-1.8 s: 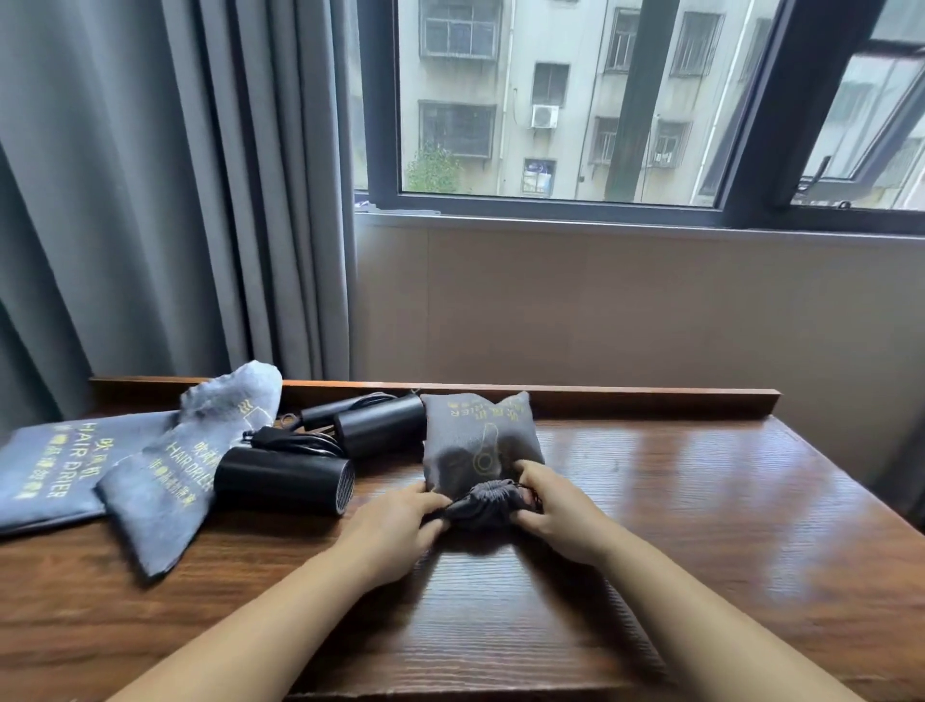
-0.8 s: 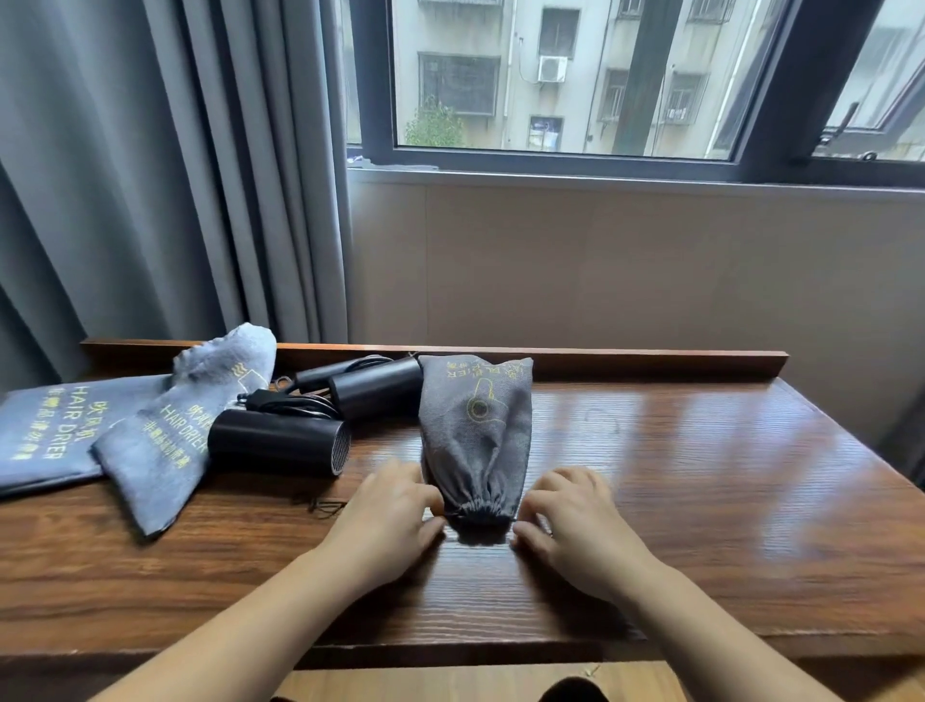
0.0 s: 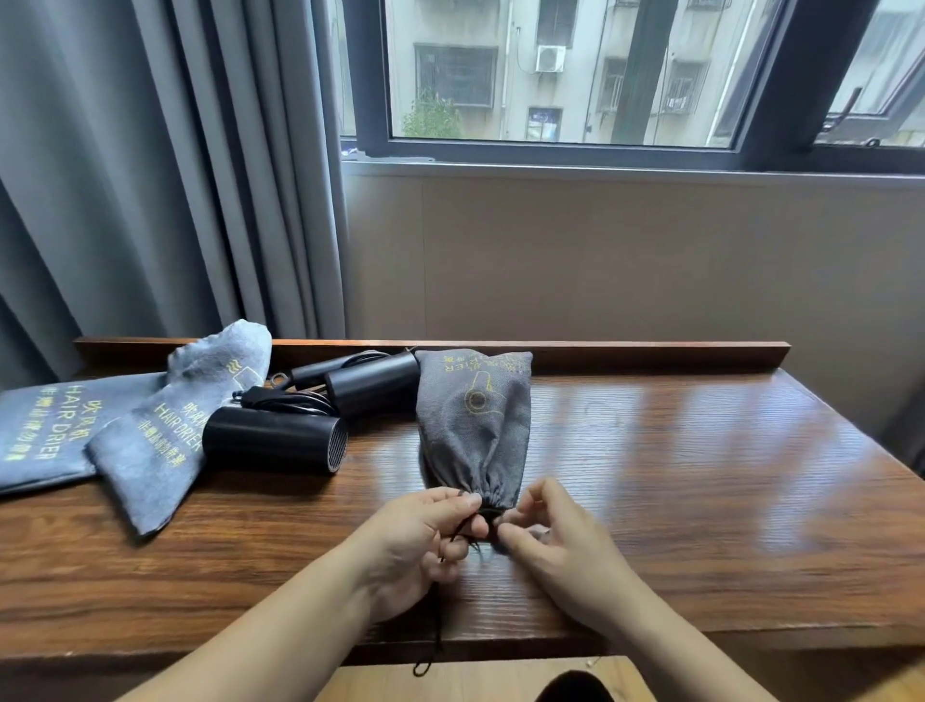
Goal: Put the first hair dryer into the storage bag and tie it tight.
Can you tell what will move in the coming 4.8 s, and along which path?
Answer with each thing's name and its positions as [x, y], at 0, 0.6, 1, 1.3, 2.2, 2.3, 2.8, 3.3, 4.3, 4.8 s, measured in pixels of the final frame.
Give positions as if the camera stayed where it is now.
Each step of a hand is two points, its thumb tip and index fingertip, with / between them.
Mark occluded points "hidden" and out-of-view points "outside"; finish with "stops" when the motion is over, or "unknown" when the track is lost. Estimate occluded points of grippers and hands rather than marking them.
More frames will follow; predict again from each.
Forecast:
left hand: [482, 502]/[474, 509] [466, 507]/[462, 509] [433, 520]/[471, 518] [462, 517]/[460, 509] [451, 503]/[451, 497] [456, 500]/[452, 495] [468, 506]/[459, 504] [401, 457]/[400, 460] [471, 504]/[437, 502] [456, 498]/[453, 508]
right hand: [501, 529]/[519, 517] [525, 499]/[517, 504] [477, 500]/[477, 495] [476, 509]/[483, 496] [486, 511]/[489, 490] [453, 522]/[486, 468] [464, 542]/[477, 477] [504, 504]/[519, 534] [499, 529]/[515, 506] [510, 492]/[526, 513]

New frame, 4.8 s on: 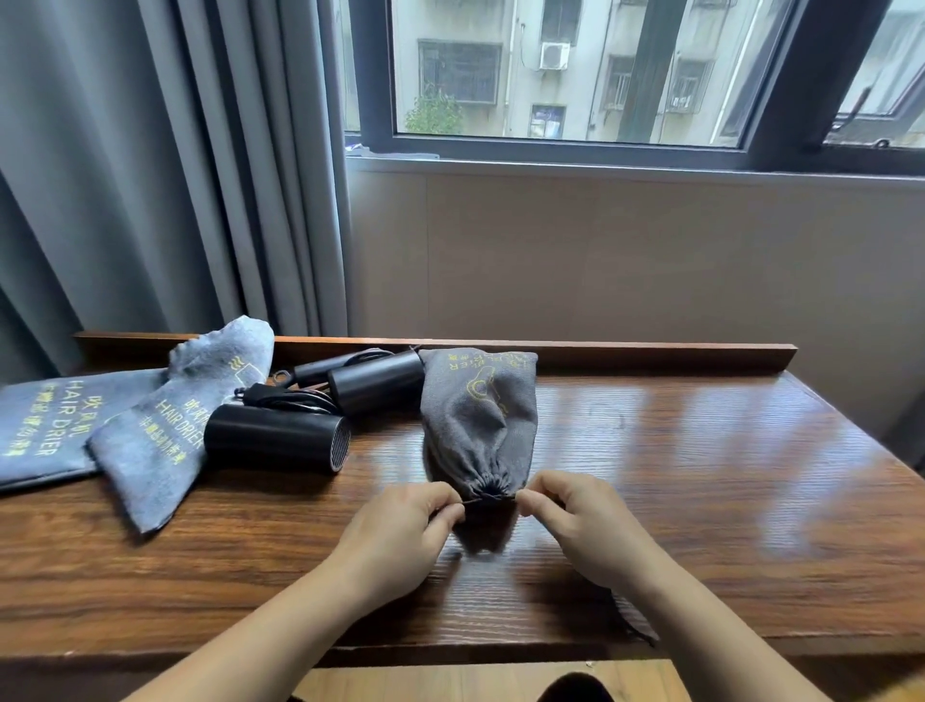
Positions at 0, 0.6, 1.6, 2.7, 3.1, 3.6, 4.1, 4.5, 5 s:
left hand: [461, 500]/[458, 510] [484, 510]/[466, 519] [489, 494]/[490, 491] [487, 498]/[483, 498] [488, 505]/[485, 506] [481, 500]/[489, 497] [487, 514]/[489, 506] [484, 510]/[489, 503] [487, 500]/[485, 500]
right hand: [516, 494]/[531, 516] [515, 484]/[516, 509] [475, 537]/[494, 546] [499, 506]/[502, 521] [500, 493]/[499, 498] [492, 498]/[493, 506] [495, 503]/[488, 521] [493, 513]/[487, 513] [471, 534]/[496, 518]

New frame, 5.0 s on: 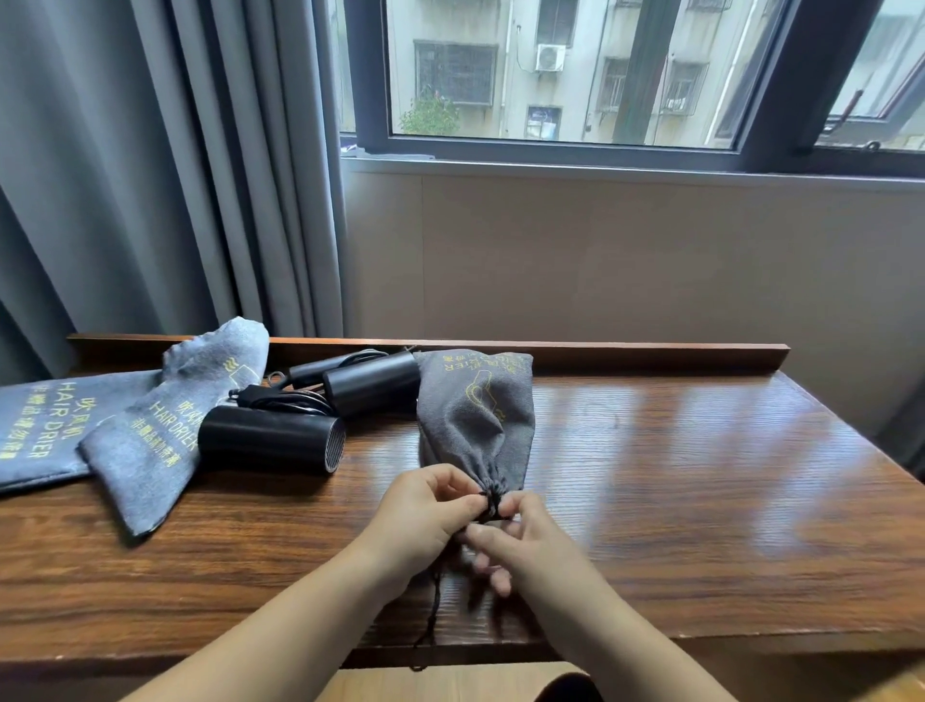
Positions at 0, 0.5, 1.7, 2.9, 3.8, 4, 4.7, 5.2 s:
left hand: [482, 501]/[479, 501] [440, 489]/[437, 493] [495, 447]/[498, 447] [488, 475]/[477, 466] [492, 486]/[502, 485] [495, 485]/[502, 481] [499, 496]/[485, 492] [467, 472]/[469, 478]
right hand: [466, 534]/[491, 519] [550, 506]/[551, 497] [523, 518]/[537, 525] [496, 490]/[502, 502] [496, 491]/[507, 501] [494, 486]/[503, 495] [493, 482]/[497, 497] [503, 480]/[509, 492]

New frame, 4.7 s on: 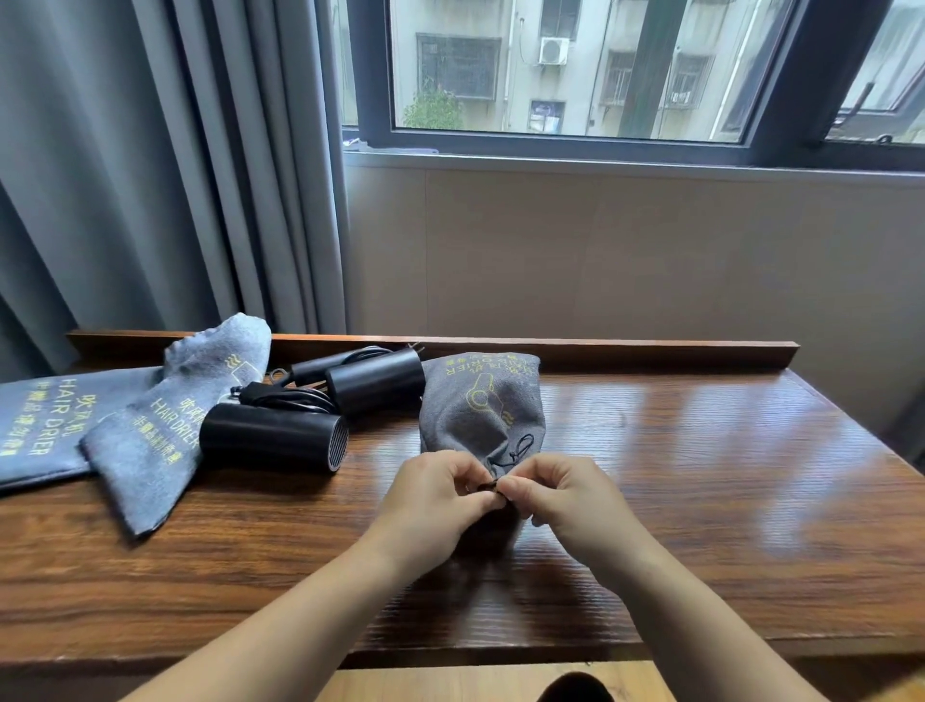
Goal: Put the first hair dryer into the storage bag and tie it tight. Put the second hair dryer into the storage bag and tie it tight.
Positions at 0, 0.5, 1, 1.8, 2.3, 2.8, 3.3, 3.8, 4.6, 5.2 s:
filled gray drawstring bag: [483, 414] [485, 417] [483, 421] [484, 421] [487, 422] [497, 423] [540, 423] [655, 413] [696, 420] [696, 420]
black folded hair dryer: [275, 430] [275, 430] [275, 430] [275, 430] [275, 430] [275, 430] [275, 430] [275, 430] [263, 427] [311, 492]
left hand: [506, 497]/[491, 492] [473, 473]/[475, 478] [453, 483]/[464, 489] [458, 475]/[451, 488] [459, 468]/[447, 482] [449, 458]/[446, 407] [481, 485]/[466, 441] [481, 492]/[469, 443] [361, 423]/[349, 390] [345, 481]/[335, 426]
right hand: [499, 483]/[504, 498] [510, 481]/[516, 493] [511, 498]/[519, 508] [514, 506]/[546, 530] [530, 505]/[558, 526] [470, 427]/[475, 392] [496, 449]/[492, 423] [629, 435]/[620, 400] [554, 455]/[545, 414] [442, 512]/[439, 444]

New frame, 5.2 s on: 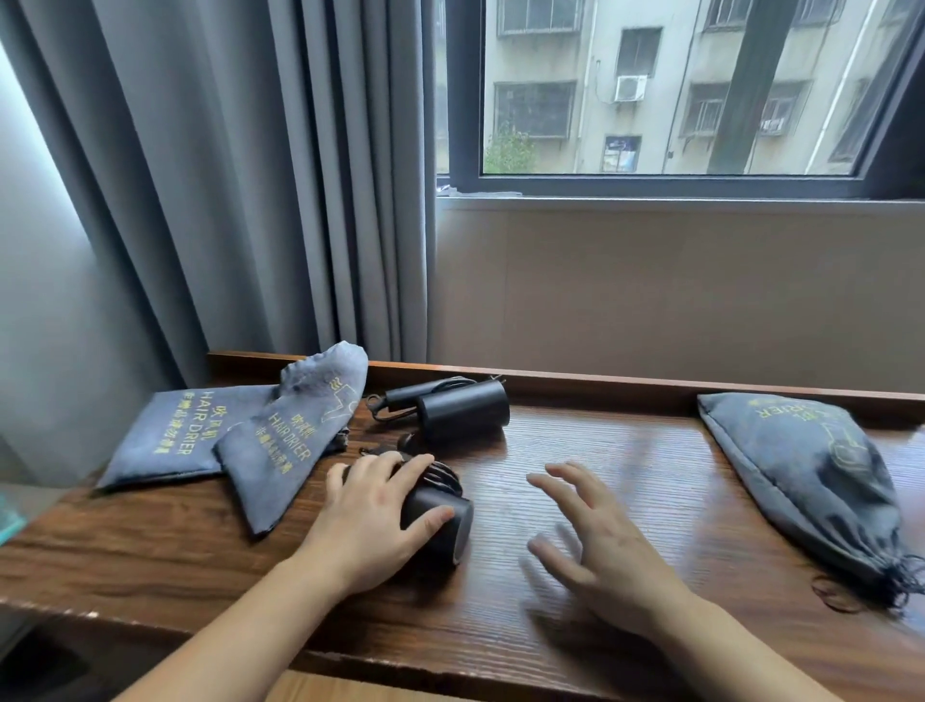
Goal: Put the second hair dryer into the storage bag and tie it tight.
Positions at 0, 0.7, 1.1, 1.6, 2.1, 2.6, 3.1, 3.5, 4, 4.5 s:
black folded hair dryer: [410, 510] [571, 521] [597, 503] [615, 512] [689, 509] [687, 501] stops
empty gray drawstring bag: [289, 433] [289, 433] [291, 426] [393, 436] [543, 503] [450, 467] [502, 503] [522, 497] [504, 498] [480, 466]
left hand: [443, 503]/[428, 450] [556, 518]/[561, 451] [349, 460]/[339, 449] [412, 504]/[432, 482] [491, 548]/[562, 518] [376, 415]/[415, 395] [457, 447]/[465, 437] [492, 479]/[511, 407] [473, 477]/[438, 451] [411, 446]/[415, 409]
right hand: [531, 545]/[526, 476] [583, 579]/[574, 476] [602, 552]/[608, 462] [569, 551]/[537, 517] [633, 549]/[610, 491] [546, 486]/[552, 467] [551, 453]/[543, 469] [553, 455]/[518, 490] [554, 463]/[548, 454] [539, 474]/[529, 475]

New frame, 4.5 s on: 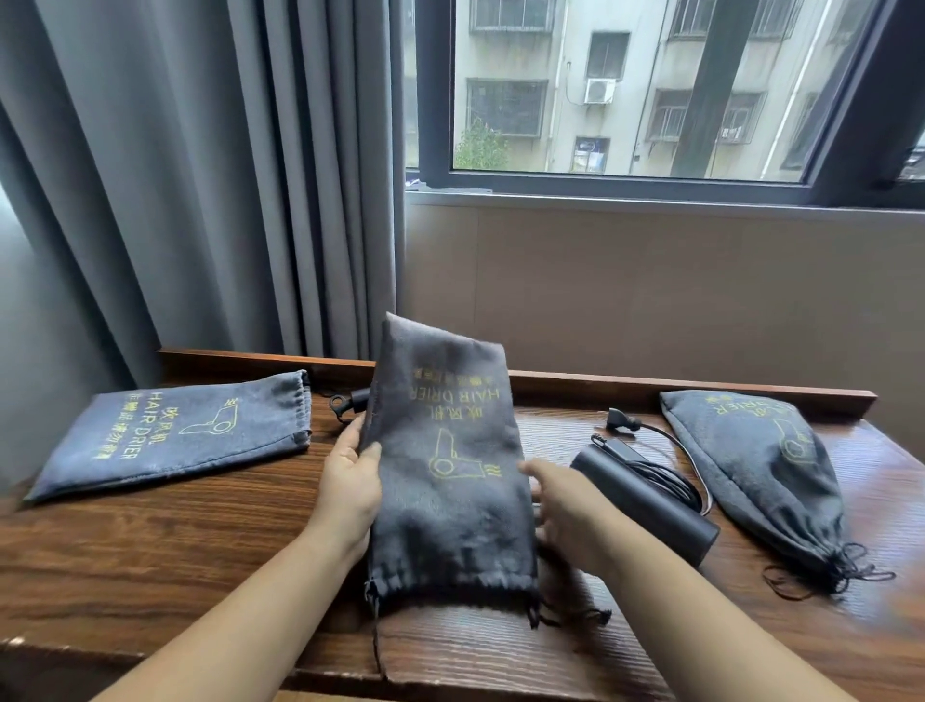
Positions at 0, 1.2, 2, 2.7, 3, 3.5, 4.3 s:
black folded hair dryer: [647, 496] [647, 496] [645, 501] [594, 485] [564, 482] [560, 557] [562, 549]
empty gray drawstring bag: [447, 468] [447, 433] [449, 445] stops
left hand: [375, 448]/[381, 410] [442, 503]/[445, 503] [614, 489]/[611, 511] [595, 446]/[567, 446] [592, 450]/[553, 430] [573, 501]/[578, 552] [556, 481]/[593, 526]
right hand: [506, 474]/[496, 475] [505, 493]/[519, 503] [620, 461]/[641, 471] [629, 485]/[601, 481] [630, 512]/[635, 504] [634, 507]/[637, 495] [660, 475]/[586, 486]

